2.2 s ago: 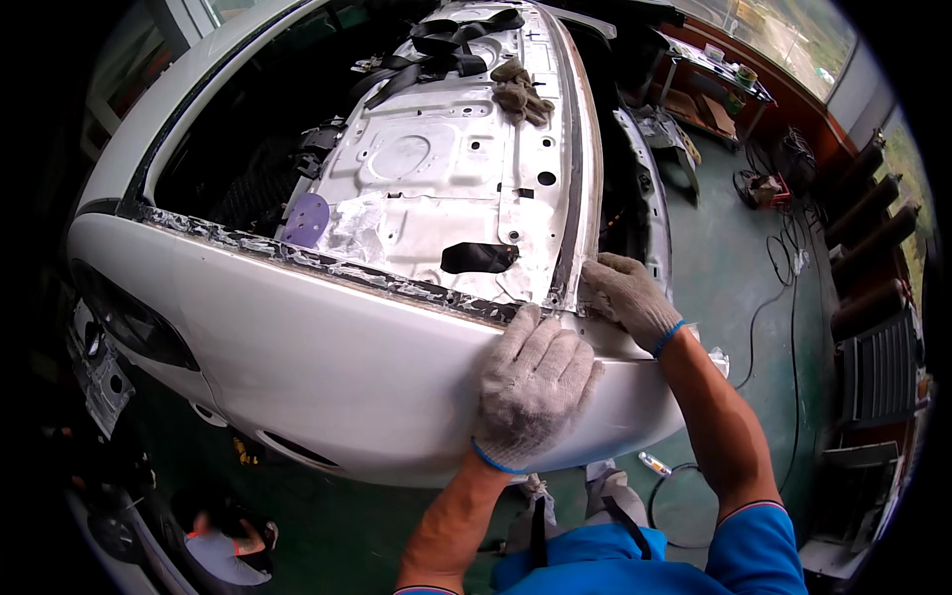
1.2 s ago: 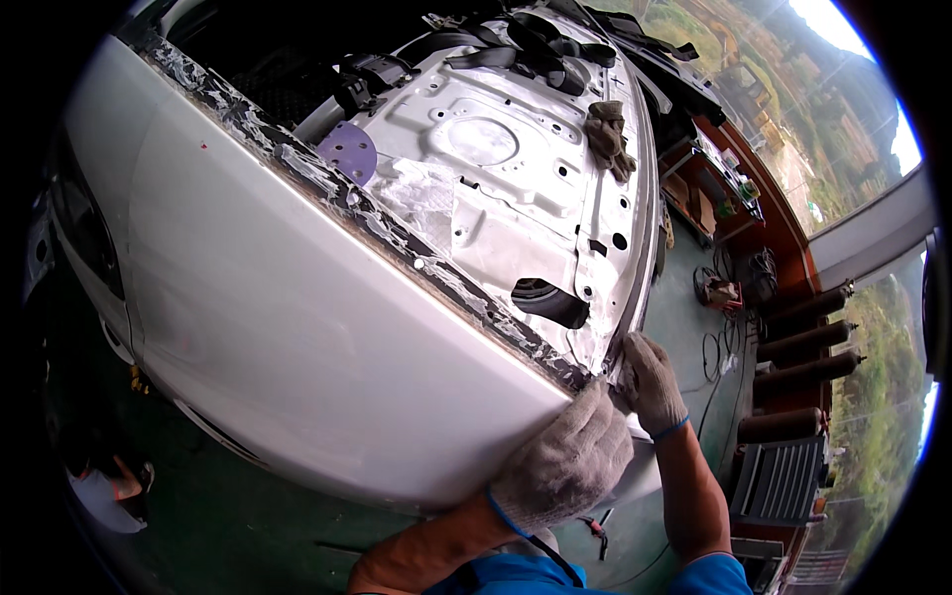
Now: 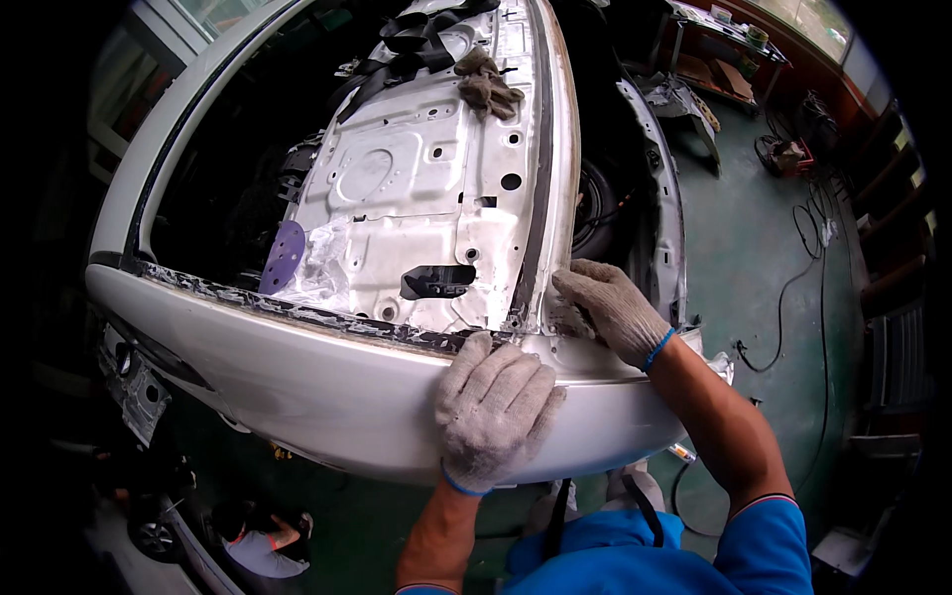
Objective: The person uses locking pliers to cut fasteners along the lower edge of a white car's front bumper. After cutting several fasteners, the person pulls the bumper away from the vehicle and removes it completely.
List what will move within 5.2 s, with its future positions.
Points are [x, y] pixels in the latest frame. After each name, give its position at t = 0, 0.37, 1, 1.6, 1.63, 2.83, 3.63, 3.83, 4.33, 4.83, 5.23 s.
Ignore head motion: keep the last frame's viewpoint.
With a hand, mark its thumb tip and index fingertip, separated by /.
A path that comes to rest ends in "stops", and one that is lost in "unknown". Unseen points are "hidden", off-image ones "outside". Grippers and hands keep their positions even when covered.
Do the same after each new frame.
white car rear quarter panel: [364, 402] [365, 400] [360, 403] [425, 369] [420, 361] hidden [564, 475] [548, 396] [470, 422] [388, 424] [387, 413]
left hand: [555, 388]/[549, 374] [553, 387]/[549, 375] [549, 384]/[545, 370] [487, 338]/[466, 303] [478, 330]/[452, 291] [242, 590]/[175, 562] [423, 394]/[376, 376] [466, 329]/[430, 307] [476, 313]/[453, 281] [491, 368]/[467, 340] [527, 354]/[514, 331]
right hand: [556, 273]/[548, 291] [554, 281]/[541, 288] [557, 275]/[544, 279] [584, 279]/[563, 288] [586, 284]/[564, 295] [660, 336]/[638, 322] [651, 324]/[637, 315] [642, 315]/[631, 309] [607, 298]/[578, 301] [552, 301]/[516, 293] [559, 306]/[522, 295]

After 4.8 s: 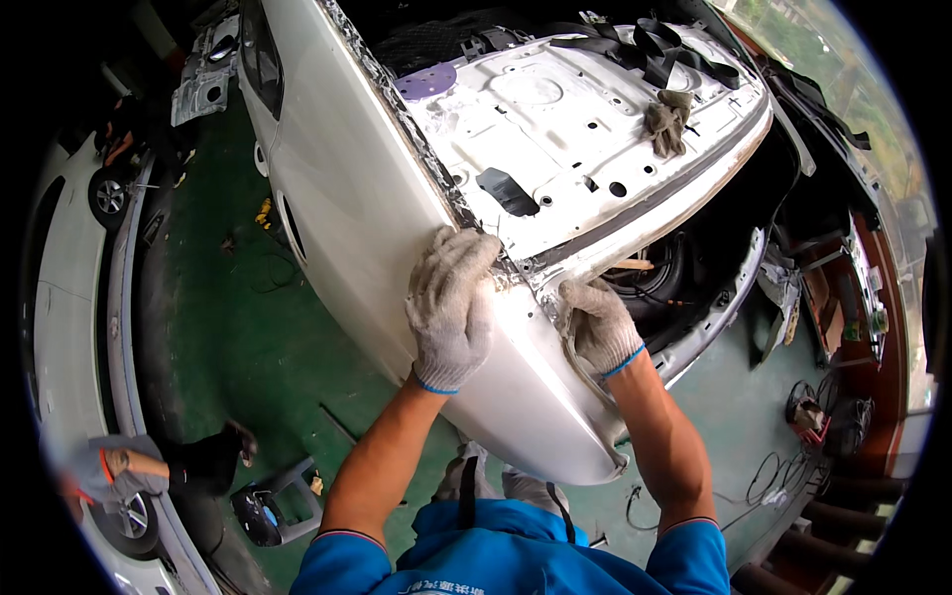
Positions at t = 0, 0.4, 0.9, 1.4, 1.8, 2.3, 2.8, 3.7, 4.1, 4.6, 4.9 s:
white car rear quarter panel: [379, 245] [383, 242] [391, 250] [384, 240] [376, 242] [386, 228] [393, 234] [390, 230] [389, 226] [389, 227] [397, 222]
left hand: [486, 276]/[491, 243] [516, 294]/[524, 273] [487, 282]/[493, 261] [491, 281]/[497, 260] [488, 279]/[492, 262] [491, 278]/[495, 262] [481, 276]/[481, 249] [483, 269]/[468, 233] [481, 269]/[469, 238] [480, 268]/[471, 241] [476, 271]/[474, 246]
right hand: [565, 288]/[547, 262] [565, 298]/[549, 268] [581, 309]/[565, 290] [566, 307]/[544, 272] [565, 305]/[560, 293] [615, 385]/[625, 372] [611, 393]/[618, 384] [609, 385]/[608, 379] stops

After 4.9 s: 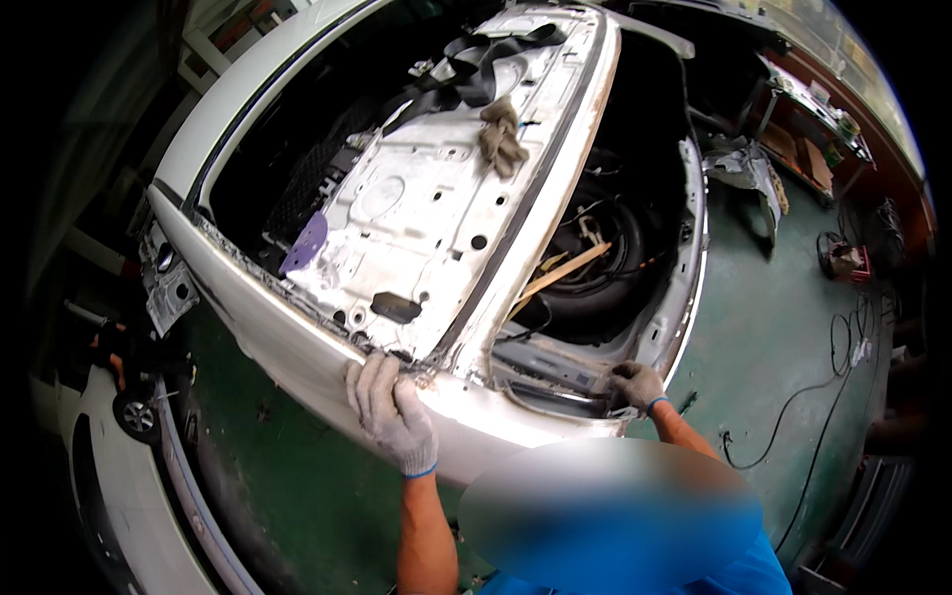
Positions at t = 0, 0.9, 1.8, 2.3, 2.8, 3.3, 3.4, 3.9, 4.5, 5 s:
white car rear quarter panel: [327, 379] [321, 389] [323, 397] [347, 374] stops
left hand: [400, 381]/[391, 363] [404, 378]/[395, 362] [420, 373]/[400, 358] stops
right hand: [612, 378]/[617, 371] [658, 381]/[662, 373] [662, 446]/[661, 446] [653, 459]/[654, 456] [648, 457]/[648, 455] [646, 457]/[647, 456] [645, 457]/[646, 456] stops

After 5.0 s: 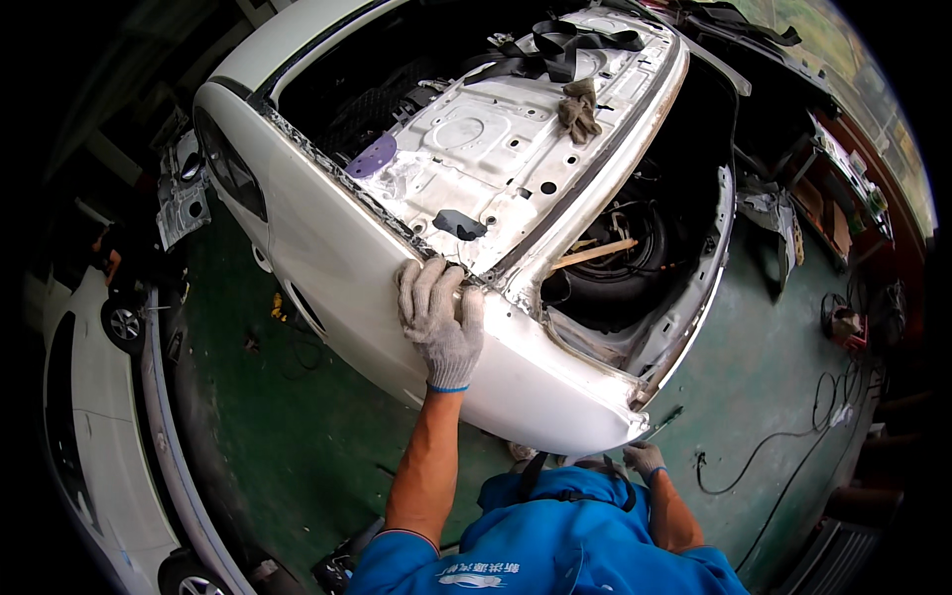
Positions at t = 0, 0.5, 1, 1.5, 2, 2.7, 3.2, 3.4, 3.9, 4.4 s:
white car rear quarter panel: [369, 297] [367, 300] [367, 299] [362, 299] [376, 296] [437, 296] [477, 324] stops
left hand: [471, 288]/[457, 273] [470, 289]/[456, 273] [469, 290]/[457, 274] [467, 290]/[455, 273] [463, 290]/[446, 275] [471, 290]/[463, 271] [456, 308]/[427, 288] [472, 315]/[475, 288] [477, 303]/[460, 279] [442, 353]/[409, 355]
right hand: [625, 449]/[625, 448] [623, 447]/[623, 448] [622, 446]/[620, 448] [618, 446]/[617, 449] [617, 444]/[616, 446] [675, 446]/[670, 447] [752, 433]/[750, 435] [762, 389]/[759, 394] [764, 298]/[762, 300] [742, 136]/[734, 128]

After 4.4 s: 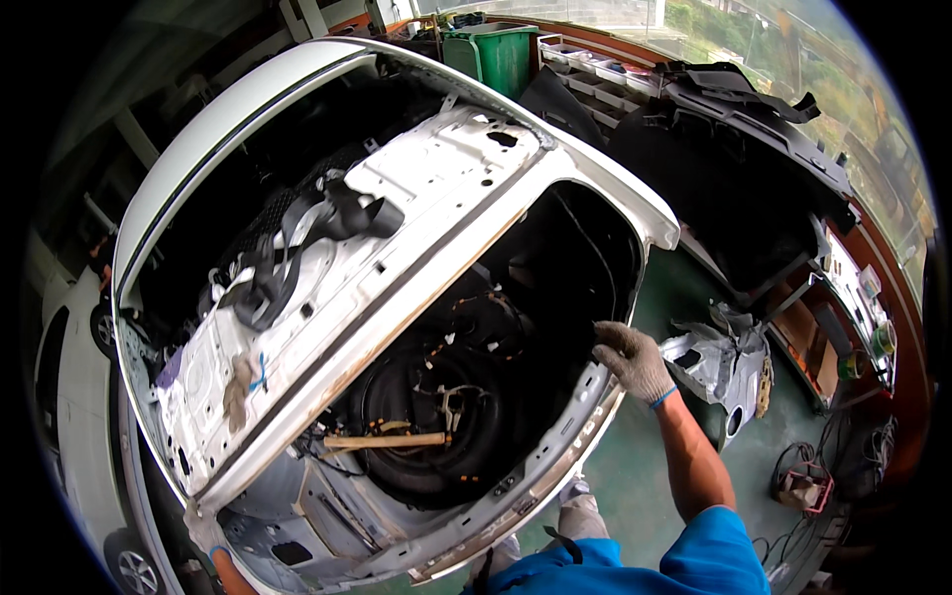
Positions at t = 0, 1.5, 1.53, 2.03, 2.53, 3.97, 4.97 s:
left hand: [200, 508]/[189, 500] [248, 423]/[249, 423] [249, 422]/[249, 422] [246, 429]/[247, 429] [246, 429]/[245, 430] [255, 425]/[249, 423] [233, 494]/[212, 486]
right hand: [598, 352]/[600, 328] [565, 194]/[543, 160] [564, 195]/[541, 162] [560, 200]/[547, 174] [559, 204]/[546, 176] [474, 233]/[466, 207] [371, 298]/[372, 284]

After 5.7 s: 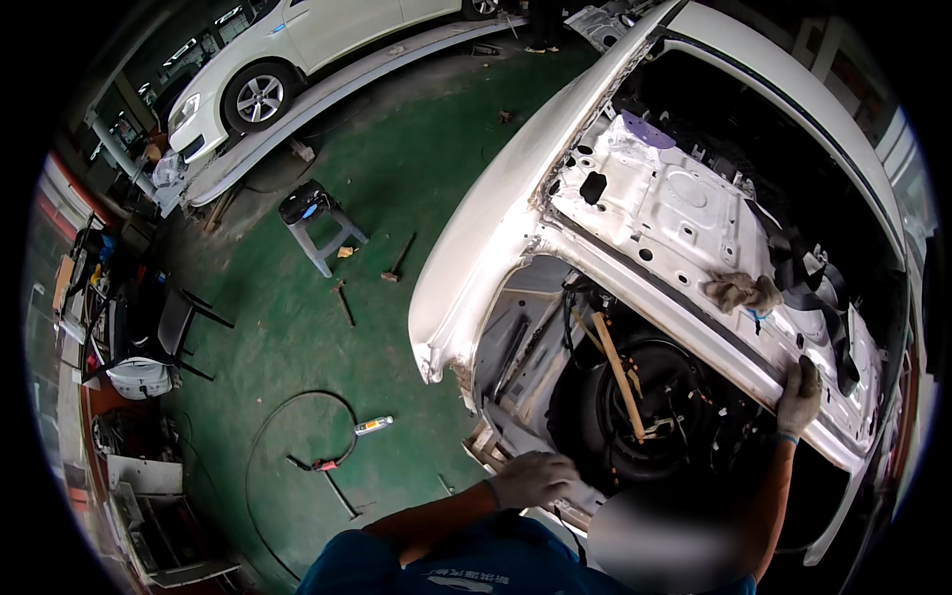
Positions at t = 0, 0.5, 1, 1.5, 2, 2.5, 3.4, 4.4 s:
white car rear quarter panel: [483, 231] [483, 231] [483, 231] [483, 231] [483, 231] [497, 216] [502, 202] [499, 199]
left hand: [563, 480]/[568, 470] [350, 538]/[351, 538] [372, 501]/[375, 500] [332, 453]/[331, 457] [399, 338]/[401, 313] [463, 308]/[462, 251] [471, 312]/[467, 255] [471, 310]/[472, 255]
right hand: [798, 368]/[804, 360] [796, 351]/[804, 339] [506, 423]/[512, 405] [461, 394]/[484, 372] [464, 384]/[470, 370] [458, 386]/[466, 364] [473, 405]/[494, 390] [460, 399]/[484, 379]

